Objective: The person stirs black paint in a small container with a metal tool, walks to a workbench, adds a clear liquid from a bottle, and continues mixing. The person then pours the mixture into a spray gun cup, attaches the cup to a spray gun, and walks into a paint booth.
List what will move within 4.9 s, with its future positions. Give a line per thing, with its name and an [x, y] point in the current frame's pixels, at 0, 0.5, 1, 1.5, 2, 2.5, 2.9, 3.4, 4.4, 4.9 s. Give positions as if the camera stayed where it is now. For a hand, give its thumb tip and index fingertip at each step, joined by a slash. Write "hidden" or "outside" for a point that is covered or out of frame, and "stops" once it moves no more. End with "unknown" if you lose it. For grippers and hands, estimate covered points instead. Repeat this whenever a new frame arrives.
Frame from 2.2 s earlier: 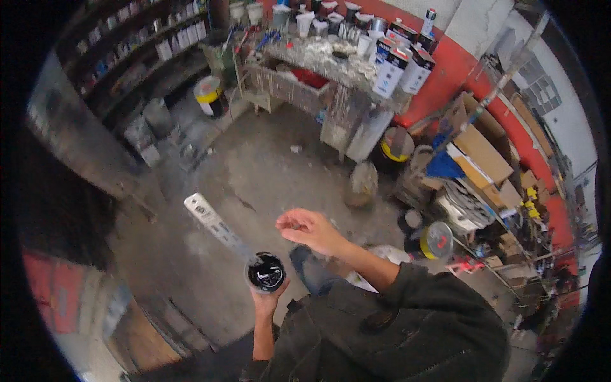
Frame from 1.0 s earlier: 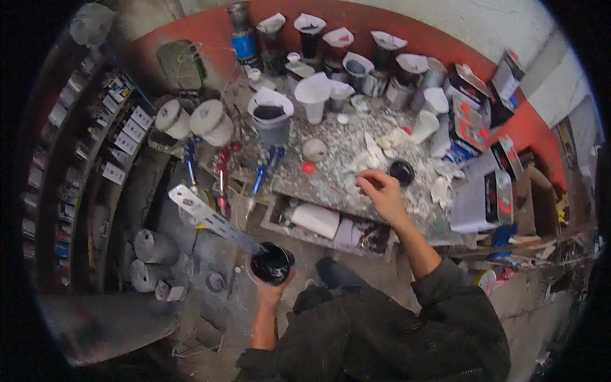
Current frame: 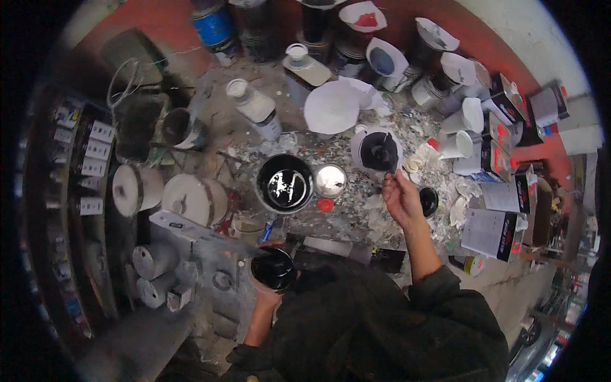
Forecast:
small cup of black paint: [273, 270] [292, 265] [313, 262] [303, 268] [330, 250] [389, 216] [405, 218] [411, 225] [427, 218] [428, 217]
metal mixing ruler: [205, 236] [234, 216] [283, 197] [293, 205] [306, 177] [365, 140] [388, 157] [405, 163] [446, 159] [449, 161]
black-stained paper cone strainer: [377, 151] [374, 156] [374, 159] [341, 146] [288, 181] stops
open metal thinner can with red handle: [494, 234] [494, 234] [494, 234] [494, 234] [494, 234] [493, 229] [502, 231] [498, 237] [498, 246] [504, 247]
left hand: [304, 275]/[274, 244] [316, 272]/[307, 243] [331, 279]/[324, 241] [302, 263]/[308, 245] [343, 266]/[339, 235] [403, 236]/[390, 208] [415, 236]/[401, 206] [417, 240]/[410, 209] [426, 231]/[420, 201] [427, 233]/[420, 200]
right hand: [401, 170]/[391, 172] [392, 186]/[386, 184] [388, 205]/[380, 203] [355, 183]/[358, 173] [429, 234]/[442, 223] [480, 239]/[499, 246] [493, 246]/[518, 239] [488, 260]/[518, 234] [494, 268]/[514, 225] [497, 268]/[517, 224]

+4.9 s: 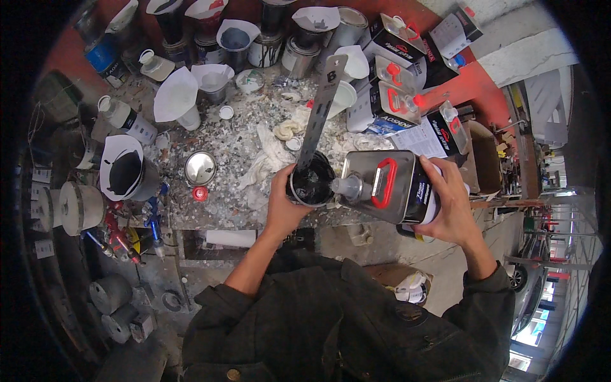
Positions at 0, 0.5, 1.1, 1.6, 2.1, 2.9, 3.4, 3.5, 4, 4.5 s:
small cup of black paint: [311, 182] [312, 183] [327, 183] [280, 195] [270, 199] [302, 201] [293, 178] [294, 179] [287, 175] [285, 175]
metal mixing ruler: [320, 115] [315, 112] [326, 109] [240, 115] [231, 121] [375, 140] [377, 168] [390, 159] [362, 177] [355, 165]
open metal thinner can with red handle: [390, 186] [395, 185] [422, 188] [441, 185] [436, 189] stops
left hand: [316, 202]/[295, 166] [318, 203]/[297, 166] [338, 207]/[320, 167] [303, 216]/[275, 181] [289, 221]/[263, 186] [304, 232]/[300, 180] [301, 203]/[282, 160] [300, 201]/[282, 158] [298, 196]/[278, 160] [301, 192]/[274, 156]
right hand: [418, 224]/[421, 157] [419, 222]/[424, 156] [415, 229]/[443, 171] [423, 199]/[454, 203] [439, 215]/[464, 222] [340, 179]/[334, 165] [329, 194]/[315, 177] [335, 184]/[319, 160] [320, 194]/[303, 173] [318, 187]/[304, 167]

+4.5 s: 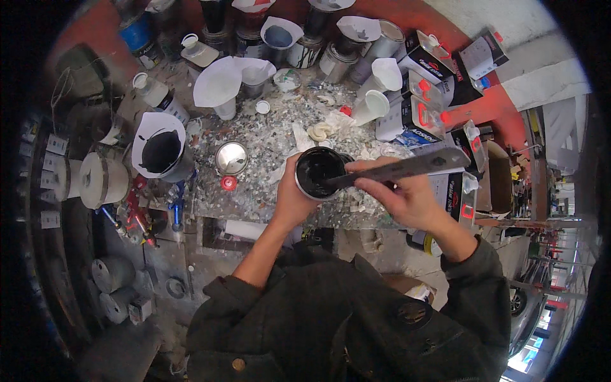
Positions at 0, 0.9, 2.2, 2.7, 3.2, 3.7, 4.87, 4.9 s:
small cup of black paint: [320, 174] [320, 177] [320, 172] [328, 178] [328, 183] [315, 170] [325, 180] [324, 181]
metal mixing ruler: [396, 170] [432, 155] [408, 167] [427, 151] [442, 159] [414, 174] [420, 171] [426, 170]
left hand: [333, 191]/[312, 155] [328, 193]/[310, 160] [330, 188]/[306, 155] [334, 197]/[316, 157] [324, 206]/[320, 161] [324, 190]/[307, 156] [327, 197]/[314, 161] [328, 198]/[313, 162]
right hand: [361, 186]/[350, 167] [384, 170]/[377, 149] [368, 178]/[361, 163] [385, 160]/[381, 152] [380, 179]/[363, 162] [364, 188]/[353, 171] [365, 185]/[350, 170] [369, 189]/[353, 176]

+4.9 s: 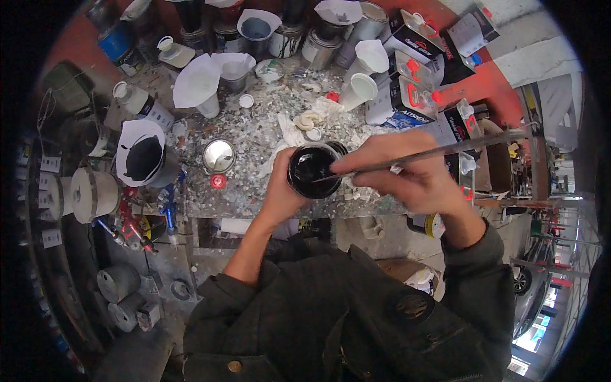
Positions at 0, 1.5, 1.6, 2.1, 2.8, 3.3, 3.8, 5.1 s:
small cup of black paint: [315, 171] [329, 181] [327, 185] [318, 165] [309, 164] [311, 165] [310, 162] [296, 170]
metal mixing ruler: [420, 156] [432, 126] [397, 115] [434, 160] [404, 133] [394, 142] [393, 147] [310, 81]
open metal thinner can with red handle: [460, 178] [460, 178] [460, 178] [460, 178] [460, 178] [460, 178] [460, 178] [445, 182]
left hand: [320, 188]/[302, 151] [317, 211]/[324, 159] [315, 214]/[324, 163] [323, 184]/[305, 141] [318, 181]/[298, 144] [319, 181]/[299, 148] [325, 182]/[298, 145] [315, 195]/[291, 153]
right hand: [358, 178]/[337, 166] [373, 167]/[360, 152] [366, 154]/[360, 143] [384, 174]/[373, 152] [362, 158]/[350, 139] [358, 164]/[347, 146] [354, 169]/[345, 154] [439, 203]/[460, 202]

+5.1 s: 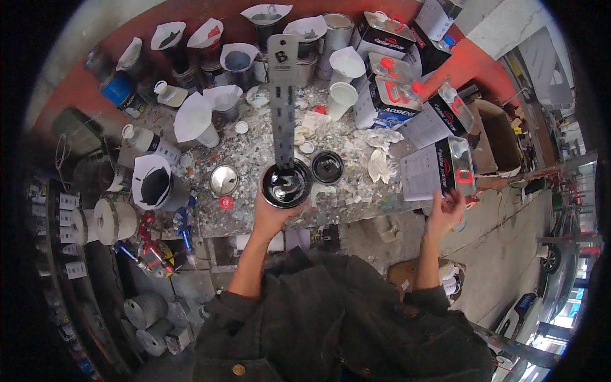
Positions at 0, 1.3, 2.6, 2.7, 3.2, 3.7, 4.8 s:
small cup of black paint: [285, 184] [290, 178] [299, 177] [300, 177] [303, 178] [300, 181] [306, 187]
metal mixing ruler: [283, 103] [267, 107] [293, 105] [295, 105] [294, 105] [271, 108] [296, 105]
open metal thinner can with red handle: [437, 170] [389, 172] [366, 165] [367, 166] [368, 167] [414, 179] [411, 183]
left hand: [306, 204]/[280, 170] [308, 195]/[276, 165] [308, 195]/[279, 166] [309, 195]/[280, 166] [311, 197]/[283, 166] [318, 198]/[281, 166] [318, 209]/[297, 167]
right hand: [435, 192]/[456, 186] [411, 208]/[433, 135] [402, 199]/[379, 113] [402, 200]/[381, 113] [404, 201]/[391, 115] [426, 199]/[460, 157] [382, 138]/[381, 110]

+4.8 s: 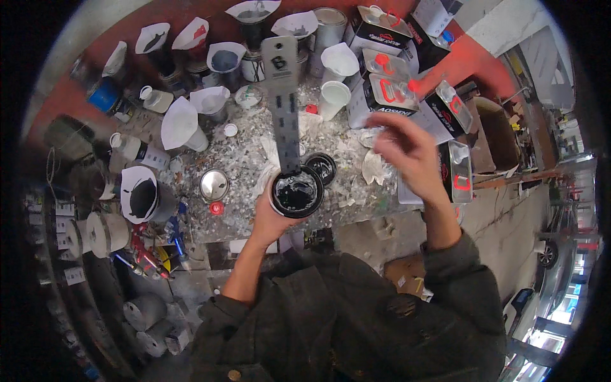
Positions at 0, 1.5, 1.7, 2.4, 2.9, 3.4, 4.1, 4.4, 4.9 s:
small cup of black paint: [296, 193] [278, 175] [278, 178] [269, 172] [251, 169] [249, 162] [247, 162] [237, 172] [195, 209]
metal mixing ruler: [284, 107] [321, 148] [324, 109] [243, 90] [275, 88] [232, 68] [252, 88] [176, 111] [109, 186]
left hand: [309, 216]/[287, 172] [295, 198]/[264, 160] [295, 199]/[264, 161] [290, 196]/[263, 160] [280, 192]/[260, 159] [272, 185]/[253, 160] [276, 183]/[238, 149] [267, 190]/[227, 161] [226, 219]/[186, 199]
right hand: [376, 144]/[375, 113] [293, 183]/[282, 170] [287, 168]/[275, 150] [244, 149]/[232, 130] [265, 148]/[283, 133] [234, 128]/[239, 112] [242, 149]/[251, 135] [174, 140]/[172, 119] [132, 239]/[120, 223]

